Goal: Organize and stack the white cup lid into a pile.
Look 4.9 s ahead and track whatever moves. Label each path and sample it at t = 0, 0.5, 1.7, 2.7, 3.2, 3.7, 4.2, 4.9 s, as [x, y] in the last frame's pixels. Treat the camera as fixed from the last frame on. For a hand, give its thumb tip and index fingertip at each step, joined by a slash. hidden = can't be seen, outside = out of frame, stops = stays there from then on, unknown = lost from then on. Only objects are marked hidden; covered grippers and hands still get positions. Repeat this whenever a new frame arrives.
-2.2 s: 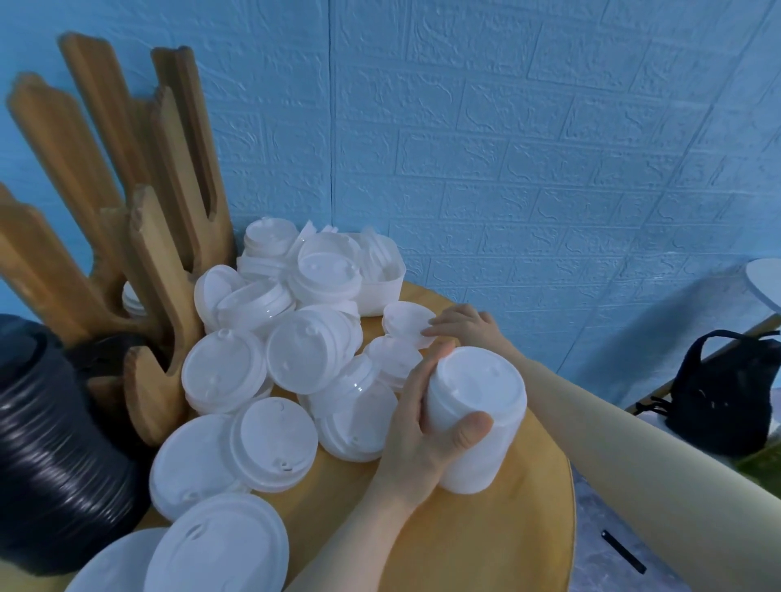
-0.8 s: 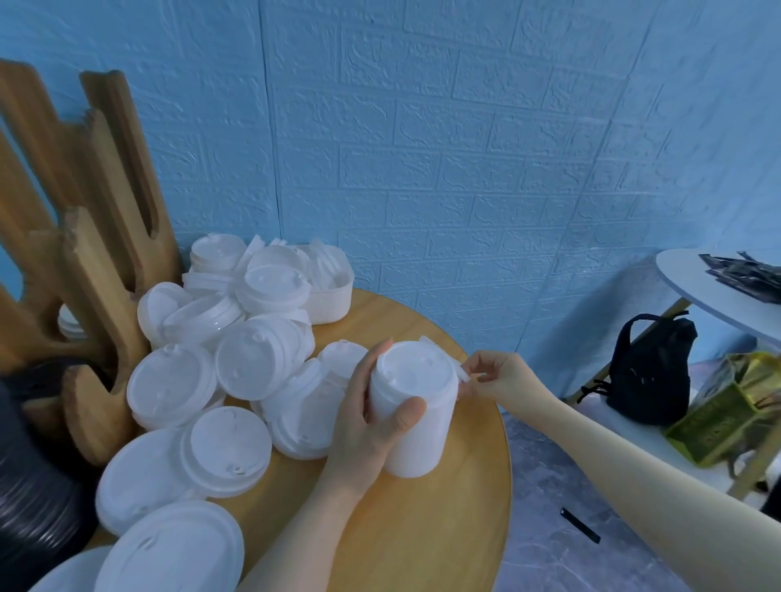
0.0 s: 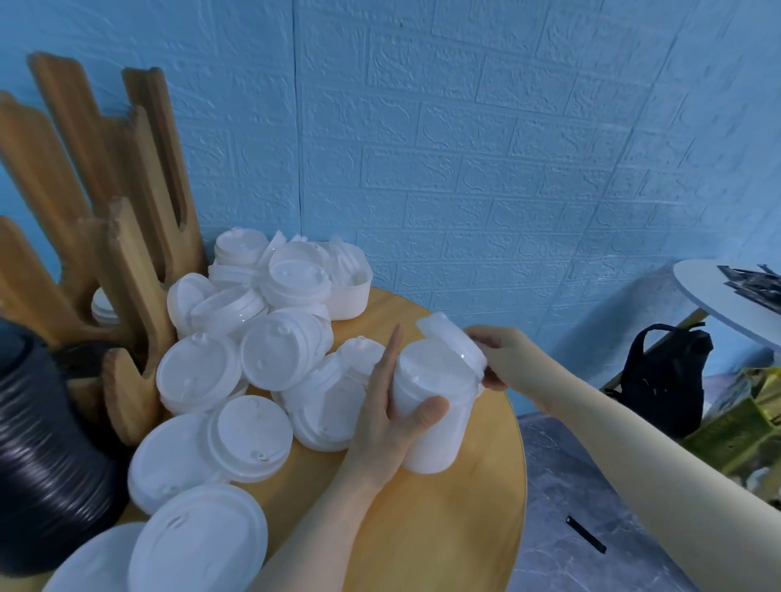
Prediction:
small white cup lid: [454, 343] [437, 356] [433, 362] [495, 315] [446, 339] [440, 351] stops
left hand: [448, 400]/[402, 326] [448, 401]/[415, 342] [452, 397]/[413, 334] [442, 397]/[410, 333] [443, 391]/[408, 327] [444, 392]/[410, 332] [444, 394]/[401, 325] [448, 398]/[410, 333]
right hand: [462, 344]/[445, 352] [437, 345]/[429, 335] [437, 384]/[414, 355] [528, 300]/[522, 309] [459, 325]/[451, 328] [472, 361]/[454, 340] [446, 379]/[464, 365] [441, 387]/[425, 350]

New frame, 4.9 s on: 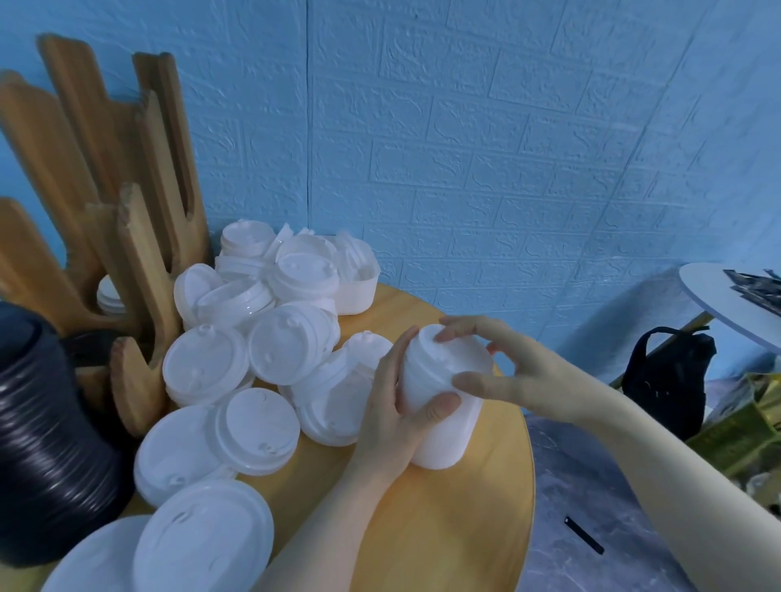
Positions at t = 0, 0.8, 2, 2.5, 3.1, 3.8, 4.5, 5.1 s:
tall stack of white lids: [443, 403] [441, 399] [428, 308] [415, 296] stops
short stack of white lids: [95, 560] [95, 560] [95, 560] [95, 560] [95, 560] [116, 569] [278, 540] [296, 507]
large white cup lid: [204, 538] [204, 538] [204, 538] [204, 538] [204, 538] [220, 522] [355, 459] [379, 471]
left hand: [460, 395]/[421, 329] [467, 396]/[421, 330] [466, 443]/[462, 412] [466, 440]/[462, 414] [454, 457]/[452, 443] outside outside/[264, 575] outside/[281, 480]
right hand: [453, 383]/[438, 346] [457, 375]/[442, 336] [431, 324]/[438, 276] [415, 310]/[422, 262] [456, 399]/[455, 370] outside/[205, 524] [371, 514]/[376, 520] outside/[328, 496]

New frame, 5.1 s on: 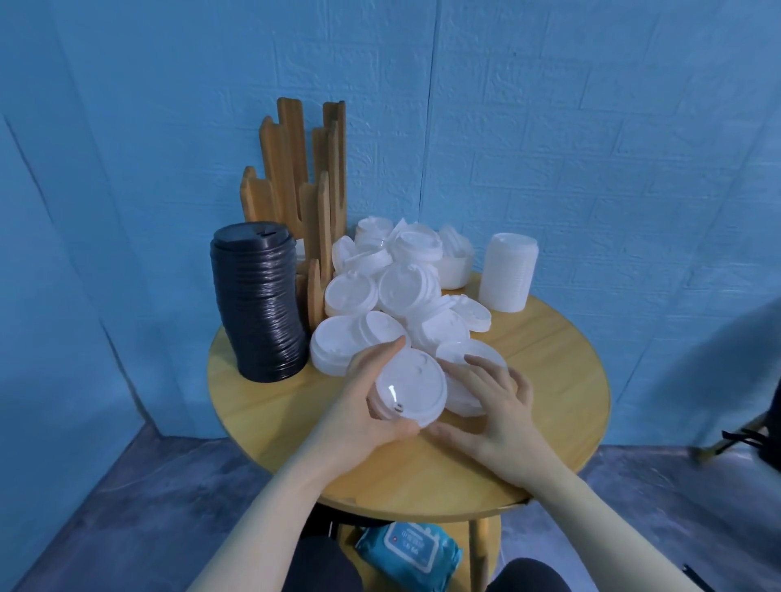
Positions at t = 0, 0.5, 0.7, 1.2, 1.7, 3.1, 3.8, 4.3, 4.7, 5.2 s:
short stack of white lids: [408, 387] [392, 365] [387, 361] [393, 365] [392, 368] [403, 379] [396, 372] [396, 371] [406, 381] [404, 374]
large white cup lid: [470, 369] [465, 370] [465, 374] [499, 347] [438, 376] [405, 375] [399, 369] hidden hidden hidden
large white cup lid: hidden hidden hidden [473, 381] hidden [473, 377] [491, 351] [424, 362] [435, 377] [431, 373]
left hand: [421, 430]/[405, 341] [389, 388]/[385, 351] [385, 372]/[382, 350] [386, 371]/[382, 346] [384, 365]/[377, 337] [395, 374]/[383, 337] [389, 368]/[373, 333] [401, 373]/[380, 330] [418, 387]/[393, 338] [415, 386]/[389, 333]
right hand: [427, 423]/[434, 361] [454, 393]/[442, 376] [461, 391]/[460, 395] [522, 357]/[521, 357] [475, 361]/[463, 364] [464, 374]/[458, 355] [521, 348]/[511, 367] [448, 384]/[449, 381] [456, 375]/[458, 344] [457, 380]/[466, 391]

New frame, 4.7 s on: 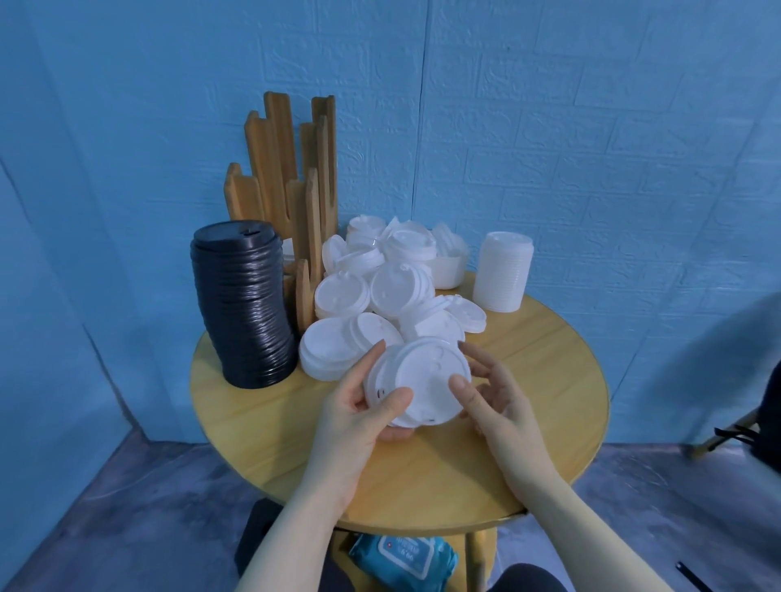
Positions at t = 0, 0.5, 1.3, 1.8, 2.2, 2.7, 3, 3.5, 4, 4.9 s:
short stack of white lids: [400, 385] [399, 378] [410, 381] [417, 395] [422, 402] [418, 393] [411, 392] [409, 385] [399, 388] [404, 392]
large white cup lid: [430, 382] [425, 377] [417, 380] [419, 394] [423, 401] [420, 391] [413, 390] [412, 383] hidden hidden
few nested white lids: [438, 328] [438, 328] [438, 328] [438, 328] [438, 328] [438, 328] [438, 331] [469, 351] [417, 380] [408, 385]
left hand: [412, 393]/[386, 341] [408, 391]/[381, 336] [410, 393]/[387, 342] [409, 393]/[396, 344] [428, 430]/[425, 348] [426, 442]/[418, 354] [420, 443]/[408, 352] [429, 430]/[397, 337] [415, 431]/[402, 343] [395, 387]/[400, 345]
right hand: [452, 380]/[454, 346] [452, 384]/[462, 396] [445, 383]/[453, 404] [442, 392]/[437, 374] [449, 384]/[442, 375] [457, 347]/[458, 344] [421, 352]/[450, 310] [459, 368]/[481, 337] [396, 406]/[437, 357] [387, 421]/[427, 361]

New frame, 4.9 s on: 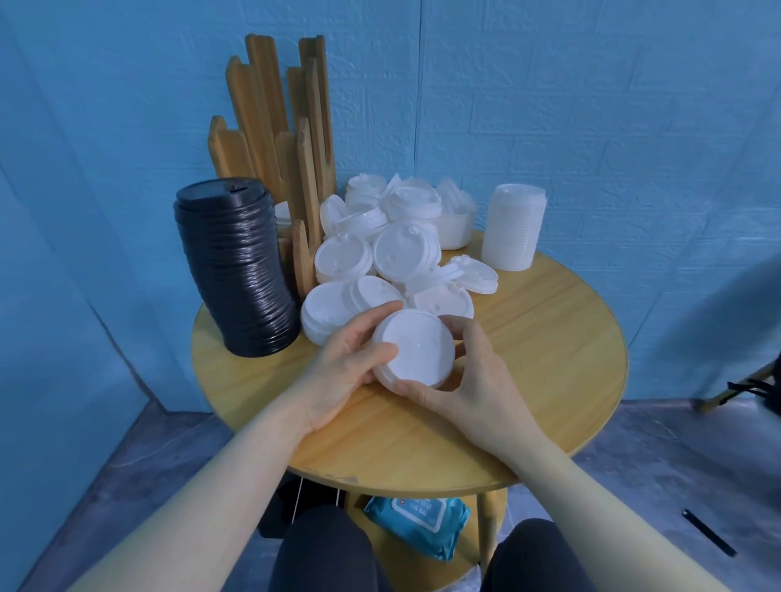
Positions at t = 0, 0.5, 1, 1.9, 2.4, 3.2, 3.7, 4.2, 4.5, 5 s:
short stack of white lids: [411, 355] [395, 349] [388, 339] [393, 349] [393, 347] [405, 355] [403, 355] [405, 355] [407, 351] [432, 343]
few nested white lids: [415, 347] [399, 345] [392, 335] hidden hidden hidden hidden hidden hidden hidden
nested white cup lids: [444, 303] [444, 303] [470, 336] [428, 351] [418, 342] [424, 339] [425, 340] [416, 346] [419, 345] [437, 335]
left hand: [401, 350]/[405, 307] [386, 357]/[386, 304] [379, 348]/[380, 296] [399, 354]/[393, 300] [400, 356]/[391, 300] [384, 342]/[393, 308] [373, 332]/[390, 305] [400, 343]/[395, 302] [407, 353]/[404, 302] [421, 340]/[430, 300]
right hand: [394, 385]/[434, 323] [441, 329]/[454, 302] [467, 337]/[493, 346] [430, 385]/[430, 293] [412, 379]/[418, 295] [422, 373]/[429, 303] [425, 370]/[422, 304] [412, 385]/[417, 312] [409, 386]/[421, 317] [417, 379]/[435, 296]

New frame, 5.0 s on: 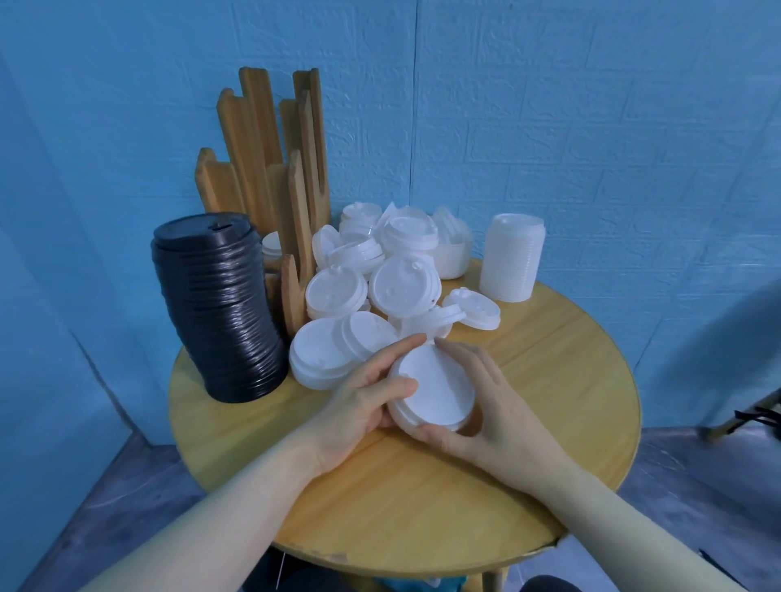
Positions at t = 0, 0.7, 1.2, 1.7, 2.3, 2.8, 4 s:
short stack of white lids: [431, 389] [449, 406] [451, 397] [453, 397] [455, 394] [455, 399] [460, 402]
nested white cup lids: [436, 383] [450, 390] [452, 382] hidden hidden hidden hidden
white cup lid: [433, 319] [433, 319] [438, 330] [469, 372] [453, 372] [456, 379] [459, 382]
white cup lid with tab: [473, 309] [473, 309] [473, 309] [473, 309] [473, 309] [473, 309] [495, 316]
left hand: [419, 386]/[428, 340] [457, 429]/[439, 348] [462, 414]/[451, 345] [465, 426]/[433, 334] [461, 431]/[443, 340] [465, 430]/[460, 349] [469, 433]/[452, 349]
right hand: [415, 433]/[433, 337] [468, 343]/[469, 296] [467, 344]/[463, 322] [470, 390]/[473, 367] [465, 399]/[447, 362] [476, 405]/[454, 383] [498, 326]/[513, 325]

